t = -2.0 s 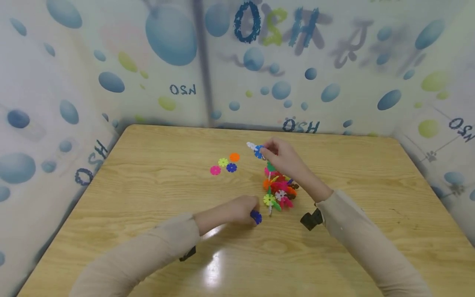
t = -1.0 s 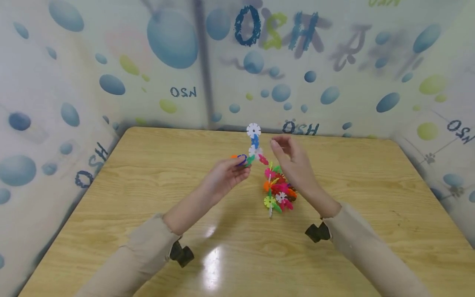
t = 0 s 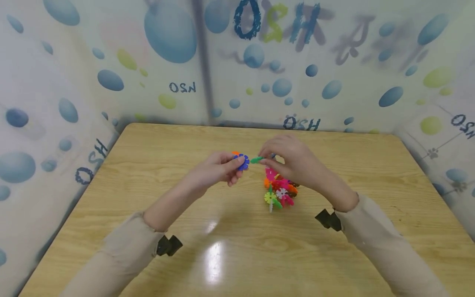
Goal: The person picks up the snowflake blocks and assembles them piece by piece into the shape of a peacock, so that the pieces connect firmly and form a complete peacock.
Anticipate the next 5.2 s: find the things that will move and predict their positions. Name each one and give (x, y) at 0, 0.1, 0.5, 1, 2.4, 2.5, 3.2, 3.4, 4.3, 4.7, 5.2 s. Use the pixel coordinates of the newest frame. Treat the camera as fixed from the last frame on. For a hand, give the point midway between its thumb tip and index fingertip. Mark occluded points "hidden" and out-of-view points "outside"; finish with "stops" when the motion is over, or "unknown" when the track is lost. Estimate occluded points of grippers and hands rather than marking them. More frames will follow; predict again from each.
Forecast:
dark blue snowflake block: (243, 163) (243, 162) (244, 166) (246, 168) (250, 173) (251, 175) (262, 189) (260, 188) (256, 184) (252, 188) (257, 189)
white, blue and green snowflake branch: (260, 159) (260, 159) (258, 163) (255, 165) (254, 153) (255, 153) (259, 168) (258, 167) (254, 166) (252, 168) (255, 170)
pink snowflake block: hidden hidden hidden hidden (262, 155) (264, 156) (269, 169) (269, 169) (263, 168) (261, 171) (265, 173)
left hand: (241, 166) (241, 166) (241, 170) (242, 171) (254, 179) (255, 179) (253, 171) (257, 171) (252, 169) (251, 172) (253, 174)
right hand: (257, 162) (256, 163) (254, 165) (252, 166) (255, 152) (256, 154) (258, 162) (259, 159) (277, 164) (277, 168) (277, 173)

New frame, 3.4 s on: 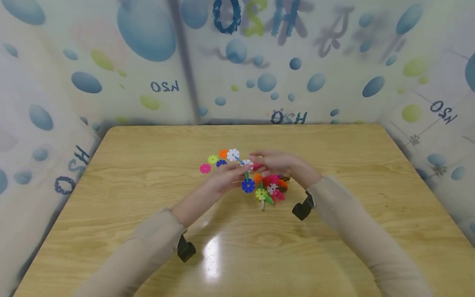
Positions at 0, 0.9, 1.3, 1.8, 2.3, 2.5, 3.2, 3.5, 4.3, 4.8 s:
right hand: (246, 157) (265, 160) (265, 164) (266, 169) (262, 168) (260, 167) (254, 163) (252, 168) stops

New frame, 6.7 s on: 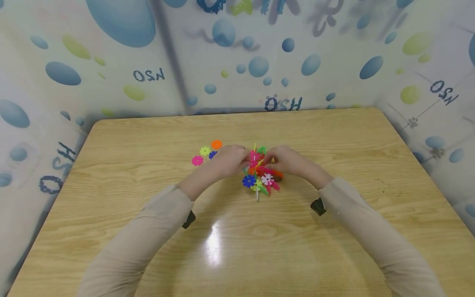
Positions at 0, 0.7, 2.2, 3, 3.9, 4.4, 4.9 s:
dark blue snowflake block: (249, 181) (255, 179) (242, 179) (245, 167) (236, 179) (237, 182) (242, 179)
white, blue and green snowflake branch: (246, 170) hidden (243, 169) (242, 147) (237, 157) (238, 163) (242, 162)
pink snowflake block: hidden hidden hidden (253, 147) (247, 160) (248, 164) (251, 164)
left hand: (246, 164) (248, 167) (241, 164) (226, 154) (234, 161) (234, 167) (238, 166)
right hand: (261, 168) (261, 170) (260, 169) (251, 150) (249, 159) (258, 161) (259, 163)

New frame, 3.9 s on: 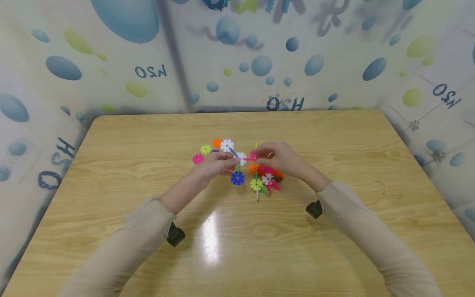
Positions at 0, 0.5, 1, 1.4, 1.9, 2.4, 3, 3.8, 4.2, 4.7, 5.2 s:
white, blue and green snowflake branch: (239, 157) (240, 162) (243, 161) (246, 161) (241, 159) (236, 163) (236, 167) (236, 169) (236, 168) (236, 167) (241, 166)
pink snowflake block: (249, 159) (249, 164) (252, 164) (254, 164) (250, 162) (247, 166) (246, 168) (245, 170) (245, 169) (246, 167) (251, 167)
left hand: (236, 161) (236, 166) (240, 165) (241, 165) (237, 164) (233, 168) (232, 171) (231, 174) (231, 173) (231, 172) (237, 171)
right hand: (251, 159) (260, 161) (260, 163) (260, 167) stops

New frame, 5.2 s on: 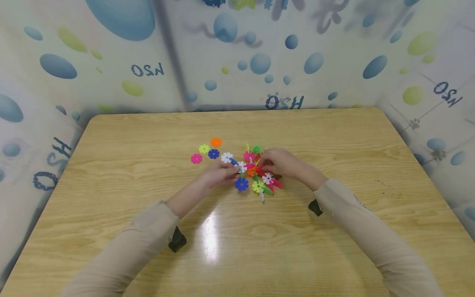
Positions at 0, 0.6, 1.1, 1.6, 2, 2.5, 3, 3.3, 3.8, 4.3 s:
dark blue snowflake block: (242, 184) (245, 183) (244, 177) (240, 172) (229, 168) (243, 164) (245, 162) (245, 161) (246, 160) (245, 164)
white, blue and green snowflake branch: (240, 166) (244, 165) (242, 156) (237, 147) (225, 143) (232, 139) (232, 140) (231, 139) (233, 136) (233, 141)
pink snowflake block: (250, 167) (254, 165) (252, 155) (249, 146) (250, 145) (251, 143) (250, 142) (249, 142) (251, 140) (250, 144)
left hand: (236, 171) (240, 169) (239, 162) (235, 152) (225, 149) (230, 145) (231, 144) (231, 143) (232, 142) (232, 146)
right hand: (257, 168) (255, 167) (249, 160) (245, 151) unknown

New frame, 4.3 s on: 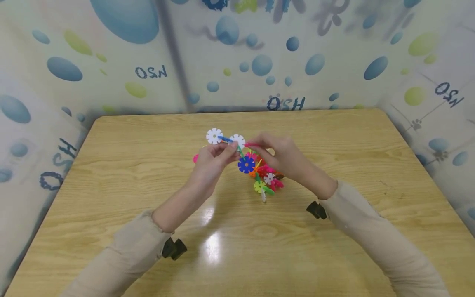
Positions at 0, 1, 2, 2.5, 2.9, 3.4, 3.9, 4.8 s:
dark blue snowflake block: (246, 164) (247, 168) (256, 171) (251, 171) (246, 177) (251, 183) (248, 181) (245, 179)
white, blue and green snowflake branch: (235, 141) (236, 145) (250, 162) (246, 163) (242, 170) hidden hidden hidden
pink snowflake block: (252, 144) (250, 149) (254, 155) (254, 156) hidden hidden hidden hidden
left hand: (234, 146) (235, 151) (249, 159) (247, 158) (244, 165) stops
right hand: (246, 149) (245, 154) (250, 149) (255, 158) (261, 163) (259, 169) stops

